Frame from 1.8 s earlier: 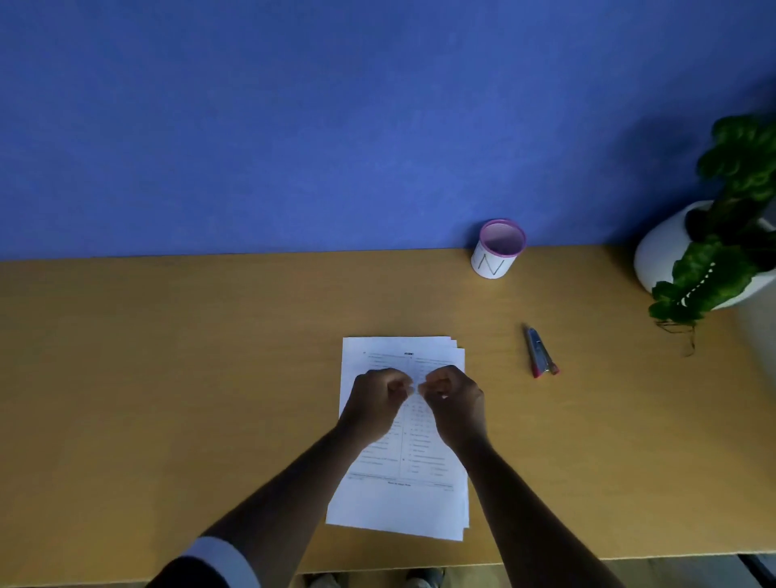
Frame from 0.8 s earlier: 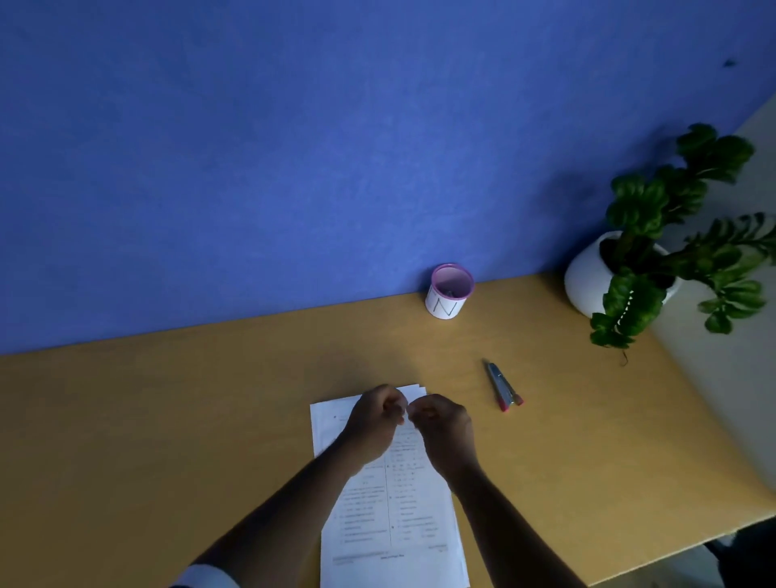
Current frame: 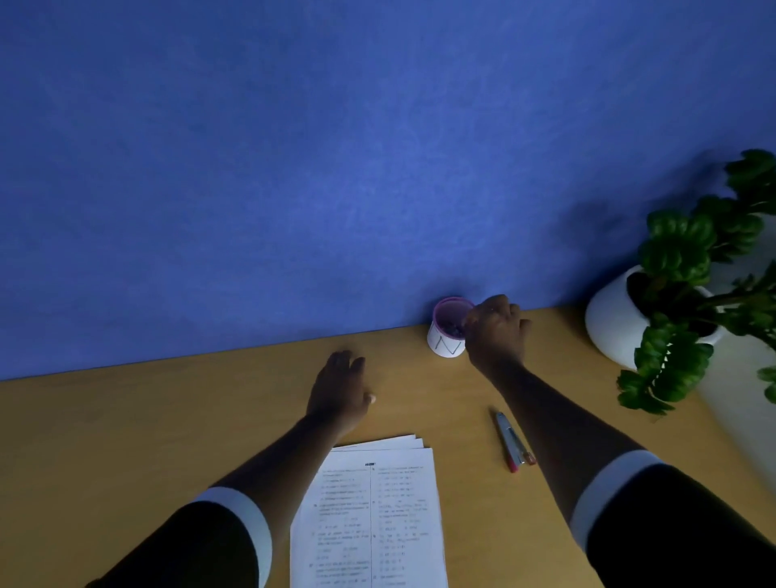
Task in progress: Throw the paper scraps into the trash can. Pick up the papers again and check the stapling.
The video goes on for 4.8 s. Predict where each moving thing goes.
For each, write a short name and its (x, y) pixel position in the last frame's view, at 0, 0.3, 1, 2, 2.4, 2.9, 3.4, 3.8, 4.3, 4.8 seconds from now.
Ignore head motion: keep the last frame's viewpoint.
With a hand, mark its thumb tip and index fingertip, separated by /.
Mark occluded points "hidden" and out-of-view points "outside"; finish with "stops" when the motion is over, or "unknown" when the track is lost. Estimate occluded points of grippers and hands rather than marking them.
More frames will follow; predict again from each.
stack of printed papers: (370, 527) (370, 527) (370, 527) (368, 547) (371, 543) (361, 515) (364, 451) (362, 416) (373, 424) (373, 456)
left hand: (371, 394)/(358, 359) (370, 394)/(354, 361) (358, 400)/(343, 365) (306, 522)/(299, 503) (306, 510)/(309, 509) (283, 491)/(299, 482) (283, 454)/(298, 450) (281, 464)/(287, 437) (295, 478)/(306, 442) (301, 455)/(310, 446)
right hand: (482, 325)/(489, 322) (483, 342)/(484, 326) (440, 362)/(447, 343) (404, 524)/(412, 437) (400, 525)/(414, 439) (393, 504)/(403, 470) (404, 463)/(399, 449) (398, 462)/(404, 426) (403, 470)/(406, 454) (409, 467)/(412, 458)

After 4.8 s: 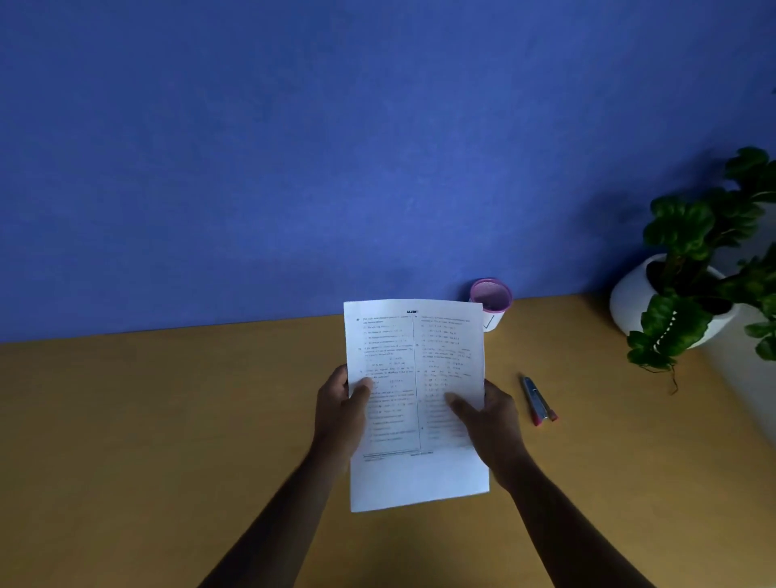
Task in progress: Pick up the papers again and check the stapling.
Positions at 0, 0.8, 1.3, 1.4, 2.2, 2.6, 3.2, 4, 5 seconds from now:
stack of printed papers: (417, 402) (414, 432) (424, 442) (425, 443) (435, 466) (433, 468) (436, 474) (437, 477) (421, 470)
silver and pink stapler: (536, 400) (534, 391) (533, 391) (531, 390) (458, 334) (449, 350) (444, 360) (444, 361) (464, 334)
left hand: (367, 381)/(374, 375) (362, 388)/(374, 392) (372, 395)/(384, 397) (373, 395)/(386, 396) (400, 397)/(414, 400) (396, 402)/(411, 408) (404, 402)/(413, 413) (407, 405)/(417, 417) (382, 407)/(398, 412)
right hand: (450, 395)/(453, 389) (523, 389)/(534, 391) (533, 401)/(544, 396) (532, 390)/(543, 400) (450, 344)/(455, 326) (444, 362)/(448, 342) (437, 366)/(440, 352) (437, 367)/(439, 355) (471, 338)/(477, 344)

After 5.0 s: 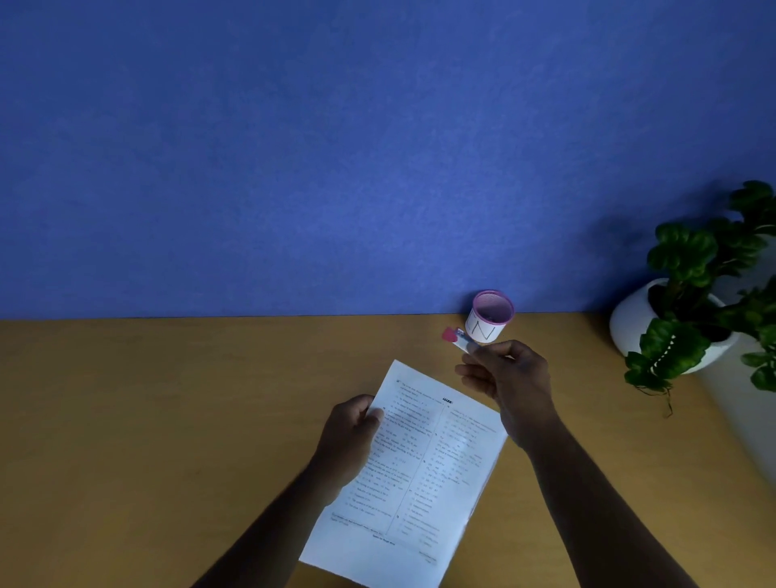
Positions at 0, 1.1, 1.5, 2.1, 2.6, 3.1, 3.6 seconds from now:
stack of printed papers: (413, 474) (397, 471) (403, 462) (401, 414) (405, 400) (403, 411) (403, 411)
silver and pink stapler: (466, 343) (518, 414) (521, 417) (520, 425) stops
left hand: (380, 409)/(395, 416) (350, 414)/(364, 422) (352, 407)/(367, 409) (347, 368)/(360, 371) (348, 413)/(353, 406) (349, 419)/(352, 413) (351, 435)/(359, 419)
right hand: (472, 348)/(477, 354) (519, 428)/(529, 430) (514, 414)/(531, 416) (453, 422)/(448, 421) (452, 400)/(449, 397) (448, 419)/(453, 407) (432, 437)/(439, 405)

